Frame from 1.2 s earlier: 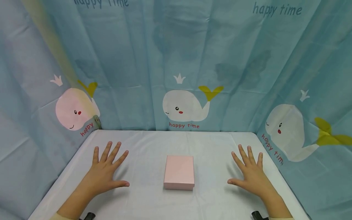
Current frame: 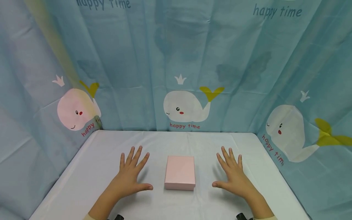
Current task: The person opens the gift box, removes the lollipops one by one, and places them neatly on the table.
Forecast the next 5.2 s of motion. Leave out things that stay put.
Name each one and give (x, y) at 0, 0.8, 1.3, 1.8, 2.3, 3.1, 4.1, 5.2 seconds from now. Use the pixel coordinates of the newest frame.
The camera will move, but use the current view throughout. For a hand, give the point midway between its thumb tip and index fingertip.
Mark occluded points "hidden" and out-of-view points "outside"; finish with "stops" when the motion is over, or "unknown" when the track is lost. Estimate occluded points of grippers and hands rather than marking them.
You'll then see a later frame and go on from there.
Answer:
left hand: (146, 171) (158, 173) (162, 173) (165, 177) (165, 176) unknown

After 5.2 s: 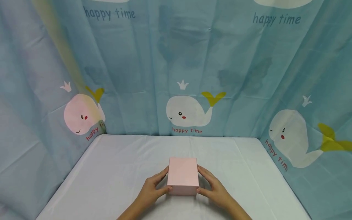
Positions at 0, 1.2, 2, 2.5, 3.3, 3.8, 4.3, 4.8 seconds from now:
pink gift box lid: (183, 173) (185, 171) (185, 171) (187, 168) (183, 162) (184, 162) (187, 162) (182, 163)
left hand: (167, 179) (167, 179) (165, 177) (167, 172) (163, 165) (165, 164) (167, 166) (161, 167)
right hand: (194, 180) (198, 179) (199, 174) (200, 170) (197, 167) (199, 167) (201, 166) (196, 169)

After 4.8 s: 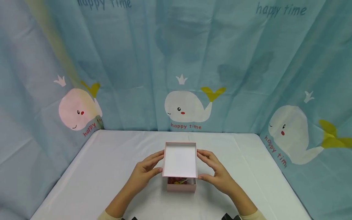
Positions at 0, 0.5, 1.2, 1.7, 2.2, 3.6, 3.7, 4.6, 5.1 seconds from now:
pink gift box lid: (180, 160) (163, 163) (144, 166) (132, 166) (126, 171) (126, 175) stops
left hand: (159, 164) (141, 173) (121, 174) (110, 173) (105, 176) (107, 180) (107, 180) (113, 171) (132, 172)
right hand: (194, 167) (175, 169) (154, 171) (140, 172) (133, 177) (132, 181) (133, 181) (134, 176) (150, 171)

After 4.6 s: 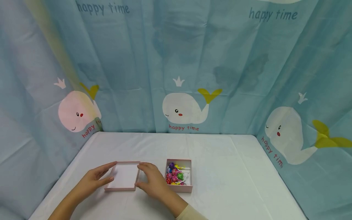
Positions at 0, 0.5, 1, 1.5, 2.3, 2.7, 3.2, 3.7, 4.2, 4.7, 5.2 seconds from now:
pink lollipop: (175, 172) (175, 172) (175, 172) (175, 172) (175, 172) (173, 171) (174, 172) (174, 171) (176, 166) (190, 160) (201, 158)
left hand: (111, 171) (129, 172) (144, 169) (160, 171) (166, 175) stops
right hand: (131, 176) (147, 171) (165, 165) (172, 166) (171, 171) (169, 172) (169, 173) (170, 174) (171, 168) (185, 162) (196, 158)

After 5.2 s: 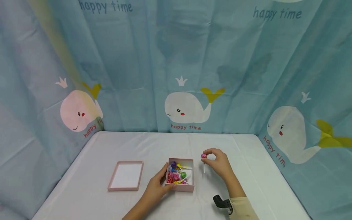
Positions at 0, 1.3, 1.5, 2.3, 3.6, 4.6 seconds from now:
right hand: (200, 158) (198, 162) (199, 162) (198, 158) (169, 167) (169, 171)

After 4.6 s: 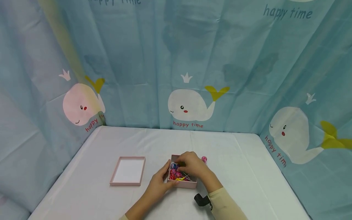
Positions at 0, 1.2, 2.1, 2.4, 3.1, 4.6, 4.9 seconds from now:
purple lollipop: (179, 164) (193, 155) (214, 153) (215, 154) (213, 159) stops
right hand: (172, 168) (188, 155) (209, 153) (211, 154) (209, 158) (212, 154) (212, 152)

